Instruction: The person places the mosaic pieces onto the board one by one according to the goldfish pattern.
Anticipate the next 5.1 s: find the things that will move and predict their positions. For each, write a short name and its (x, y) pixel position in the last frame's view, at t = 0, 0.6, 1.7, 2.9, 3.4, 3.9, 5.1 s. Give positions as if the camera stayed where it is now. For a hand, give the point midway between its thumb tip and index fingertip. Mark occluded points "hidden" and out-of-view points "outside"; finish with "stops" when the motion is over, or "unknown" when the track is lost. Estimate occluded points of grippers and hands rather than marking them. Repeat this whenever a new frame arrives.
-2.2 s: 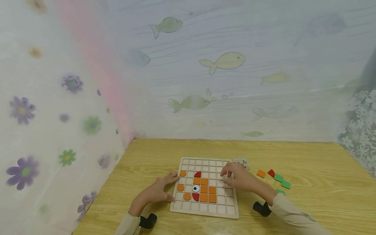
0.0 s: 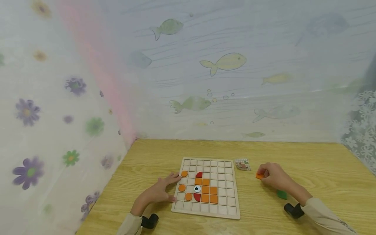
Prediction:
orange square tile: (260, 176) (251, 179) (223, 180) (214, 183) stops
right hand: (258, 178) (250, 179) (221, 181) (214, 184) (228, 182) (248, 179) (270, 176)

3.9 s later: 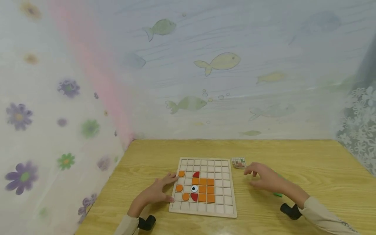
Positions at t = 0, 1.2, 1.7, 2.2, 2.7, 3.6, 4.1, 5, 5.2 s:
red quarter-circle tile: hidden (269, 171) (266, 173) (261, 175) (259, 176) (246, 179) (238, 182) (218, 199) (218, 199)
right hand: (244, 178) (266, 174) (264, 173) (257, 176) (254, 177) (243, 180) (235, 182) (216, 197) (217, 198)

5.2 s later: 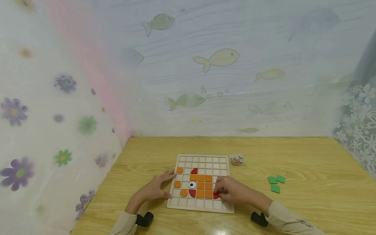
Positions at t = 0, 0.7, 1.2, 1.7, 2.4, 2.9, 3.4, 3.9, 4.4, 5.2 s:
green square tile: (281, 179) (281, 179) hidden hidden (281, 178) (279, 177) (263, 170) (247, 165) (232, 163) (215, 166)
right hand: (215, 194) (232, 187) (252, 181) (262, 180) (275, 180) (275, 179) (259, 171) (244, 166) (229, 163) (213, 166)

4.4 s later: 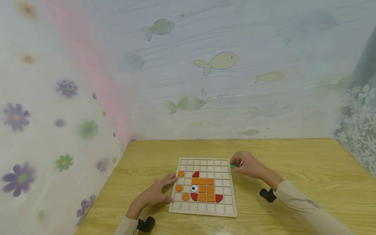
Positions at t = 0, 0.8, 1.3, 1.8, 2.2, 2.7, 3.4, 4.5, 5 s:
green square tile: (233, 166) (217, 168) stops
green square tile: (274, 182) (274, 182) (274, 182) (274, 182) (274, 182) (274, 182) (275, 183) (265, 180) (252, 178)
right hand: (230, 166) (214, 169) (215, 169) (222, 173) (240, 178) (260, 183) (273, 185) (262, 181) (250, 178)

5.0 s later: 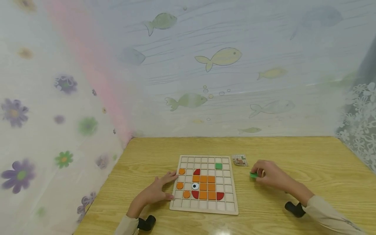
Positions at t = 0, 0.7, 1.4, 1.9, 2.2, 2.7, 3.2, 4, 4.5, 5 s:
green square tile: (253, 176) (235, 172) (221, 173) stops
green square tile: (286, 189) (286, 189) (286, 189) (286, 189) (286, 189) (286, 189) (286, 189) (286, 189) (293, 192) (291, 192)
right hand: (251, 176) (232, 173) (221, 173) (217, 173) (217, 173) (219, 174) (237, 176) (276, 189) (286, 195) (284, 194)

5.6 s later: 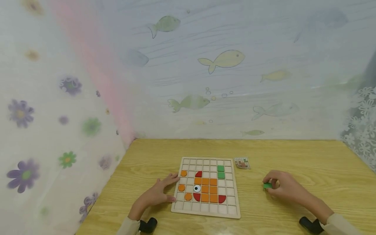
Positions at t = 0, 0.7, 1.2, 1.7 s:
green square tile: (267, 185) (244, 179) (234, 177) (230, 177)
right hand: (261, 186) (240, 178) (231, 178) (227, 177)

